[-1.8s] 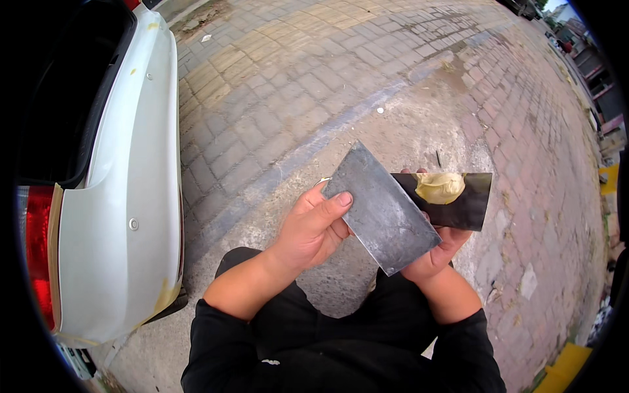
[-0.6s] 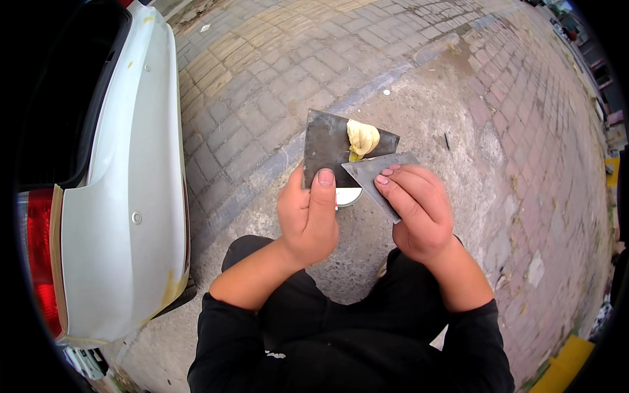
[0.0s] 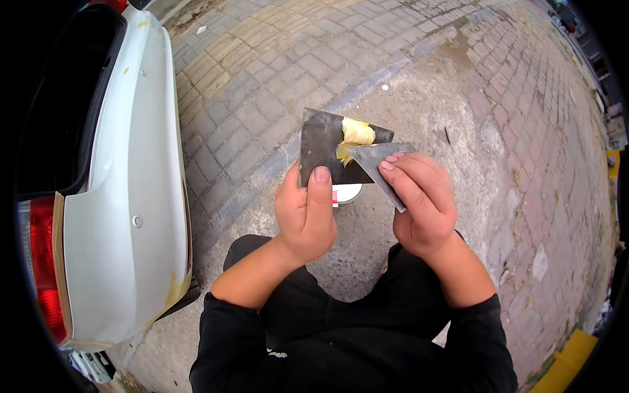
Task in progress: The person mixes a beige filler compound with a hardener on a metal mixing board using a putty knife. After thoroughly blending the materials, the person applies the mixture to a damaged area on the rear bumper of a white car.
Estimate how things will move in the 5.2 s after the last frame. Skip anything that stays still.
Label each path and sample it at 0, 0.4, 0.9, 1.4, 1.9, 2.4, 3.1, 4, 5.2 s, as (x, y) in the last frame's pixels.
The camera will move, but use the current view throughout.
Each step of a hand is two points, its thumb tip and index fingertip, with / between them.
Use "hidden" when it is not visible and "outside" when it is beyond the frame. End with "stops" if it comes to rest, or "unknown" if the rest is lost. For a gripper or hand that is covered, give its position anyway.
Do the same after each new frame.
gray metal mixing board: (342, 147) (341, 146) (343, 150) (342, 153) (341, 154) (347, 189) (326, 163) (377, 184) (336, 149)
dark metal putty knife: (385, 169) (372, 171) (373, 168) (370, 167) (370, 168) (382, 236) (438, 154) (448, 151) (427, 184)
left hand: (322, 175)/(334, 167) (320, 174)/(331, 158) (324, 176)/(333, 166) (324, 178)/(332, 166) (322, 176)/(329, 177) (303, 171)/(339, 147) (262, 163)/(295, 129) (361, 189)/(370, 182) (306, 175)/(323, 166)
right hand: (393, 191)/(385, 166) (386, 192)/(374, 168) (388, 189)/(375, 167) (387, 188)/(376, 163) (387, 188)/(379, 162) (382, 252)/(371, 258) (438, 177)/(448, 147) (468, 157)/(464, 135) (417, 177)/(418, 162)

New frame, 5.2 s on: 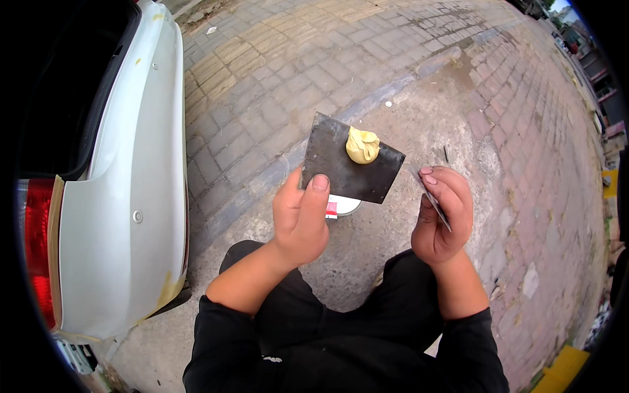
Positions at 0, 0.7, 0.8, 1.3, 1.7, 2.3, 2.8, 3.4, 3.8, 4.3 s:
dark metal putty knife: (432, 199) (388, 187) (384, 187) (377, 190) (390, 183) (375, 186) (376, 187) (385, 172) (375, 186) (380, 184)
left hand: (319, 185)/(335, 176) (332, 186)/(341, 185) (332, 187)/(341, 184) (335, 191)/(344, 177) (337, 191)/(346, 178) (331, 188)/(344, 186) (337, 191)/(346, 178) (337, 195)/(343, 185) (330, 192)/(341, 190) (333, 190)/(339, 196)
right hand: (423, 193)/(426, 178) (395, 209)/(389, 187) (394, 209)/(387, 187) (390, 210)/(382, 188) (395, 206)/(389, 182) (389, 203)/(380, 183) (398, 200)/(387, 179) (400, 197)/(393, 175) (401, 204)/(386, 182) (398, 200)/(394, 179)

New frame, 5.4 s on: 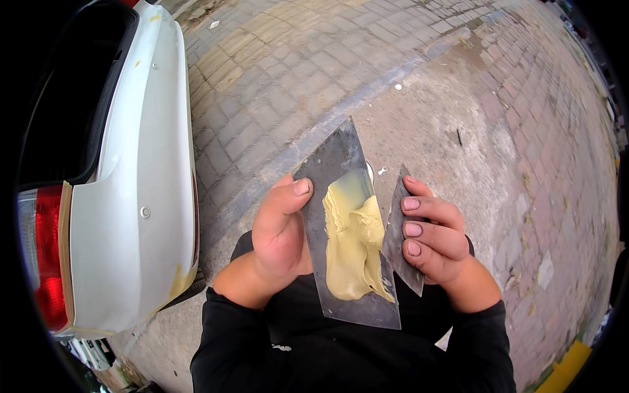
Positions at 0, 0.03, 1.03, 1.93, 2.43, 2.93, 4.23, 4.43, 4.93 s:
gray metal mixing board: (347, 231) (341, 224) (329, 158) (378, 180) (379, 165) (395, 217) (390, 194) (389, 198) (388, 213)
dark metal putty knife: (405, 232) (403, 224) (412, 168) (404, 172) (474, 142) (442, 232) (433, 177) (431, 184) (409, 183)
left hand: (292, 177)/(350, 171) (283, 173)/(342, 167) (289, 181)/(306, 160) (378, 200)/(381, 176) (342, 155)/(357, 138) (361, 198)/(386, 163) (352, 170)/(382, 156) (355, 170)/(384, 155) (350, 188)/(382, 170)
right hand: (392, 241)/(395, 240) (392, 233)/(395, 231) (431, 163)/(421, 147) (413, 167)/(403, 152) (488, 157)/(494, 128) (391, 203)/(399, 155) (377, 211)/(379, 177) (373, 208)/(383, 169) (392, 199)/(364, 188)

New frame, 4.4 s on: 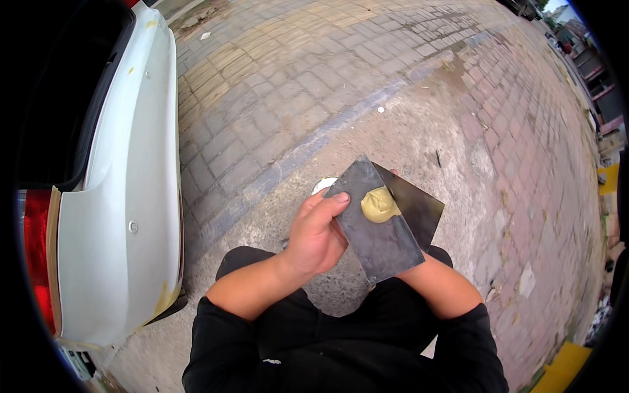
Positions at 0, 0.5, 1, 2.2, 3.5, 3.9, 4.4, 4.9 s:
gray metal mixing board: (374, 220) (375, 235) (378, 232) (401, 259) (334, 165) (335, 166) (334, 169) (337, 173)
dark metal putty knife: (413, 206) (392, 206) (423, 180) (418, 189) (364, 195) stops
left hand: (343, 194)/(369, 180) (339, 212)/(368, 195) (351, 204)/(369, 195) (387, 236)/(399, 232) (313, 188)/(325, 181) (314, 187)/(325, 180) (315, 191)/(326, 178) (319, 195)/(327, 180)
right hand: (358, 230)/(368, 193) (376, 221)/(350, 211) (409, 192)/(408, 171) (433, 178)/(397, 184) (372, 212)/(364, 191) (370, 210)/(361, 189) (372, 209)/(362, 187) (373, 211)/(367, 190)

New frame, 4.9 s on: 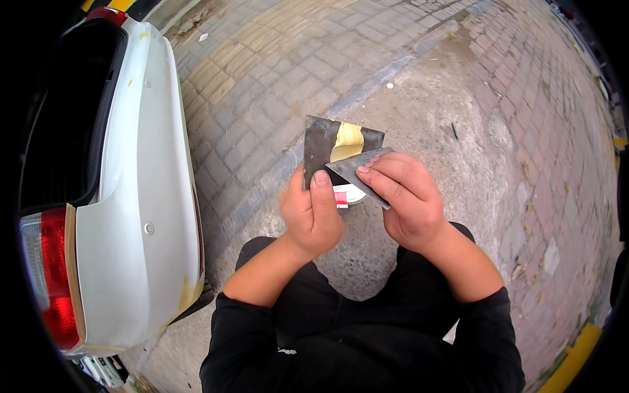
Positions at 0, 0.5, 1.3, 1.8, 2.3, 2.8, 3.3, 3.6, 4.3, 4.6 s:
gray metal mixing board: (340, 152) (340, 155) (345, 164) (346, 168) (344, 167) (340, 162) (350, 206) (352, 231) (332, 161) (359, 172)
dark metal putty knife: (366, 173) (371, 170) (379, 162) (377, 162) (375, 163) (370, 171) (381, 252) (394, 236) (403, 168) (398, 173)
left hand: (323, 177)/(330, 160) (324, 181)/(332, 163) (324, 186)/(333, 171) (327, 190)/(336, 179) (325, 190)/(335, 176) (319, 185)/(331, 178) (301, 175)/(346, 160) (302, 186)/(355, 172) (301, 192)/(309, 159) (350, 199)/(349, 168)
right hand: (382, 189)/(372, 167) (387, 186)/(377, 163) (392, 180)/(384, 156) (387, 183)/(380, 160) (391, 187)/(381, 160) (380, 193)/(372, 170) (375, 280)/(369, 279) (385, 246)/(381, 254) (418, 164)/(409, 147) (409, 166)/(401, 152)

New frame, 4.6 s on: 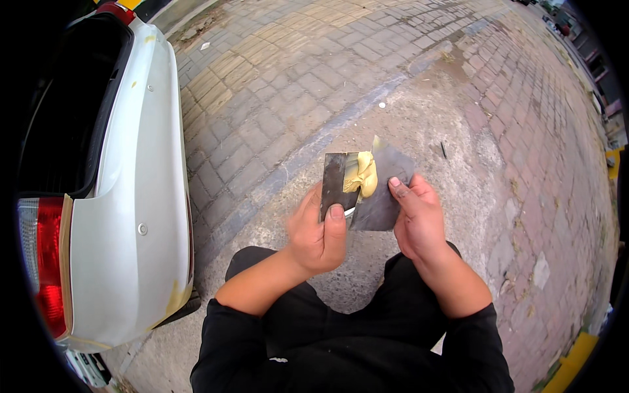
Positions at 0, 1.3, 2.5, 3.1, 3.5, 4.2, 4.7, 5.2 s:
gray metal mixing board: (346, 185) (379, 212) (368, 199) (381, 214) (372, 200) (397, 240) (350, 171) (324, 161)
dark metal putty knife: (383, 187) (442, 180) (415, 154) (399, 178) (412, 160) (412, 172) (428, 147) (361, 191)
left hand: (337, 209)/(336, 180) (347, 196)/(367, 176) (324, 180)/(350, 166) (336, 190)/(366, 172) (332, 183)/(357, 169) (374, 212)/(390, 212) (305, 170)/(326, 155) (302, 181)/(313, 178)
right hand: (394, 180)/(387, 168) (419, 203)/(435, 162) (403, 179)/(409, 151) (370, 201)/(367, 173) (391, 182)/(396, 152) (412, 161)/(388, 162) (438, 143)/(419, 131) (374, 204)/(365, 185)

